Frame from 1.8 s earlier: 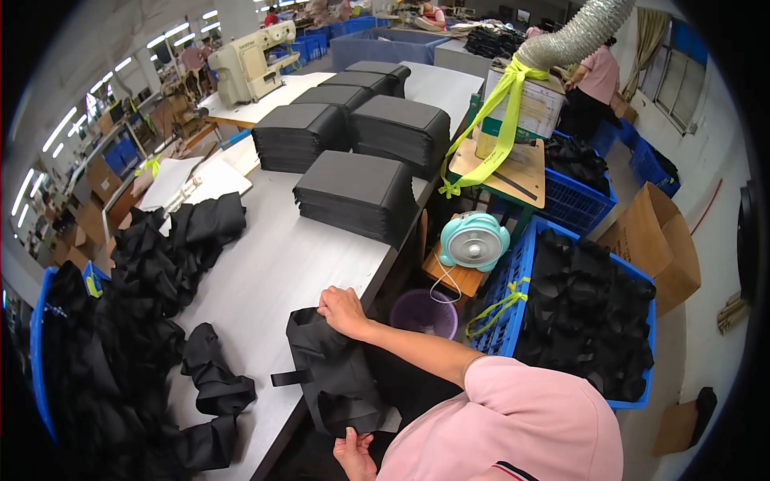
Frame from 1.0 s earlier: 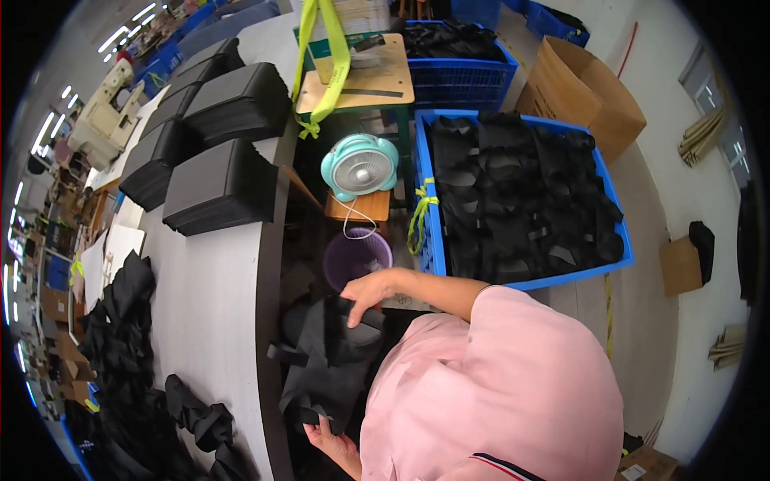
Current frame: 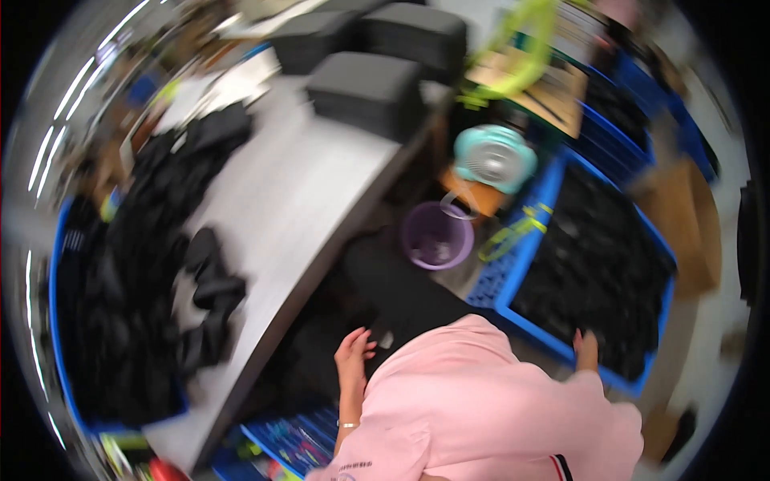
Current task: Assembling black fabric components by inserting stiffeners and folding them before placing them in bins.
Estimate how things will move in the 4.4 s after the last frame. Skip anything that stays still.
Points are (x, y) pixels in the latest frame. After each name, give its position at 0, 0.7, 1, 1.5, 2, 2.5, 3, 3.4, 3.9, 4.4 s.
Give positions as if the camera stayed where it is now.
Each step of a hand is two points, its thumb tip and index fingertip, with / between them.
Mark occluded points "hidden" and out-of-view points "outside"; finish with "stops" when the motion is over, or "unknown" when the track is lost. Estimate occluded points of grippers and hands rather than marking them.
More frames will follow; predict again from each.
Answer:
black fabric pouch with strap loop: (212, 272) (214, 268) (240, 241) (258, 268) (284, 255) (382, 268) (380, 232) (355, 256) (269, 288) (324, 270)
left hand: (363, 336)/(363, 329) (216, 290)/(209, 279) (243, 247)/(241, 247) (318, 257)/(322, 257) (352, 283)/(352, 278) (377, 293)/(329, 265) (427, 310)/(409, 289) (314, 269)/(324, 268) (238, 244)/(248, 252) (333, 269)/(320, 276)
right hand: (573, 332)/(577, 339) (504, 208)/(509, 202) (296, 275)/(287, 266) (281, 264)/(281, 261) (305, 264)/(305, 264) (357, 264)/(354, 267) (339, 222)/(335, 220) (313, 251)/(313, 254) (297, 343)/(286, 324) (331, 262)/(325, 236)

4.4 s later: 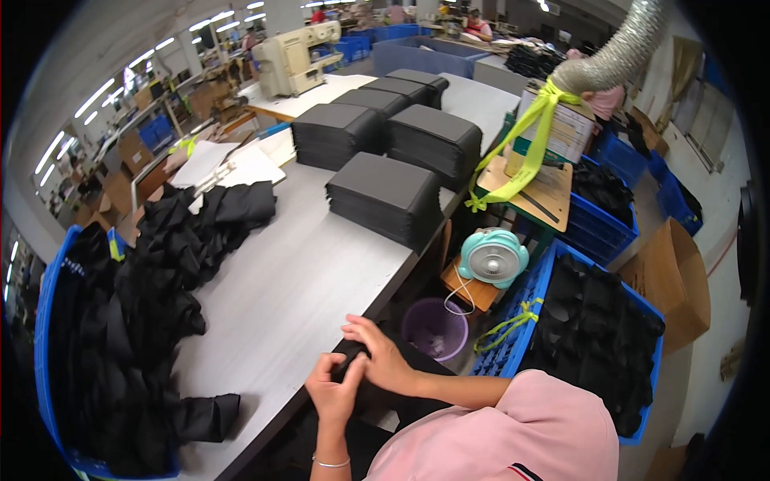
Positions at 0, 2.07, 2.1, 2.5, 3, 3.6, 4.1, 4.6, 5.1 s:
black fabric pouch with strap loop: (349, 361) (306, 398) (306, 398) (338, 402) (319, 403) (305, 389) (297, 374) (283, 324) (296, 321)
left hand: (358, 360)/(345, 365) (283, 415)/(284, 393) (282, 414)/(283, 393) (342, 417)/(328, 396) (333, 410)/(313, 391) (284, 419)/(291, 404) (286, 402)/(293, 384) (298, 380)/(297, 365) (286, 342)/(279, 334)
right hand: (354, 354)/(350, 330) (344, 364)/(355, 370) (344, 369)/(360, 374) (350, 314)/(343, 322) (349, 374)/(338, 350) (361, 358)/(363, 357) (332, 340)/(322, 331) (299, 258)/(295, 247) (324, 335)/(322, 332)

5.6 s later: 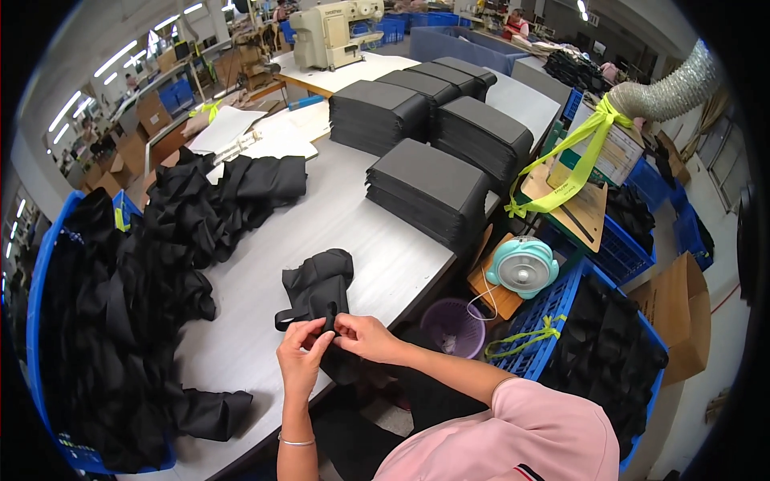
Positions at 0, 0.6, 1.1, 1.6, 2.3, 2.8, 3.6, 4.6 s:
black fabric pouch with strap loop: (322, 303) (303, 307) (306, 312) (326, 319) (338, 353) (336, 345) (289, 318) (293, 330)
dark gray stiffener sheet: (428, 172) (428, 172) (428, 172) (428, 172) (428, 172) (428, 172) (423, 177) (372, 388)
left hand: (328, 334)/(322, 323) (313, 359)/(304, 338) (304, 355)/(297, 354) (329, 372)/(316, 378) (355, 371)/(352, 358) (357, 368)/(345, 338) (343, 331)/(330, 316) (379, 386)/(383, 366)
right hand: (336, 340)/(341, 333) (351, 312)/(356, 306) (370, 310)/(369, 301) (396, 317)/(383, 301) (391, 305)/(391, 306) (353, 272)/(351, 257) (428, 210)/(435, 210) (419, 392)/(422, 379)

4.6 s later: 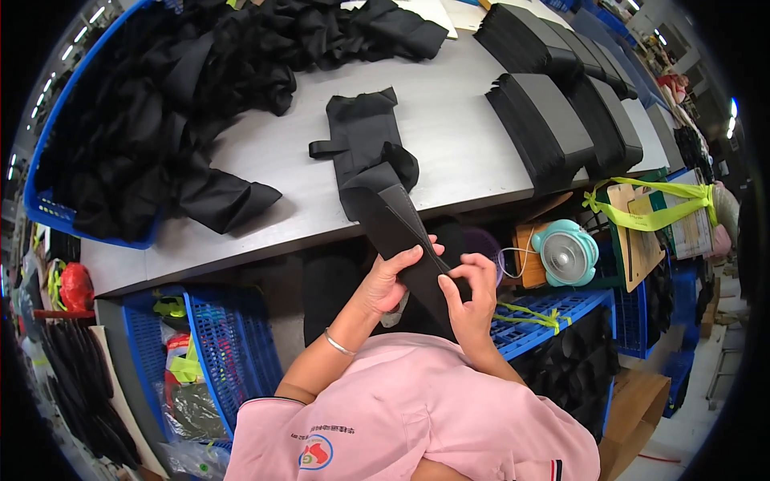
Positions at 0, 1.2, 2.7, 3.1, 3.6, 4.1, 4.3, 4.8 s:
black fabric pouch with strap loop: (368, 150) (391, 181) (412, 190) (416, 188) (419, 174) (396, 167) (394, 149) (382, 152)
left hand: (417, 249)/(426, 235) (421, 251)/(440, 236) (411, 261)/(416, 216) (404, 261)/(405, 217) (377, 242)/(378, 227) (365, 238)/(373, 229) (372, 234)/(380, 228) (385, 238)/(394, 242)
right hand: (444, 280)/(456, 268) (403, 245)/(404, 233) (438, 226)/(426, 214) (429, 221)/(420, 212) (383, 207)/(386, 198) (379, 229)/(381, 220) (364, 225)/(363, 212) (372, 216)/(371, 204)

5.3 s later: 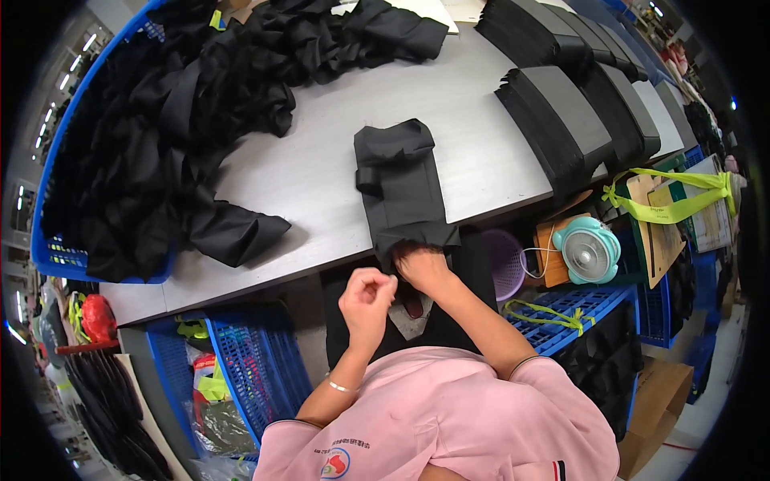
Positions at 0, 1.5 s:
black fabric pouch with strap loop: (402, 192) (418, 235)
left hand: (392, 280)/(387, 275) (441, 243)/(439, 199)
right hand: (396, 257)/(399, 253) (432, 285)/(437, 265)

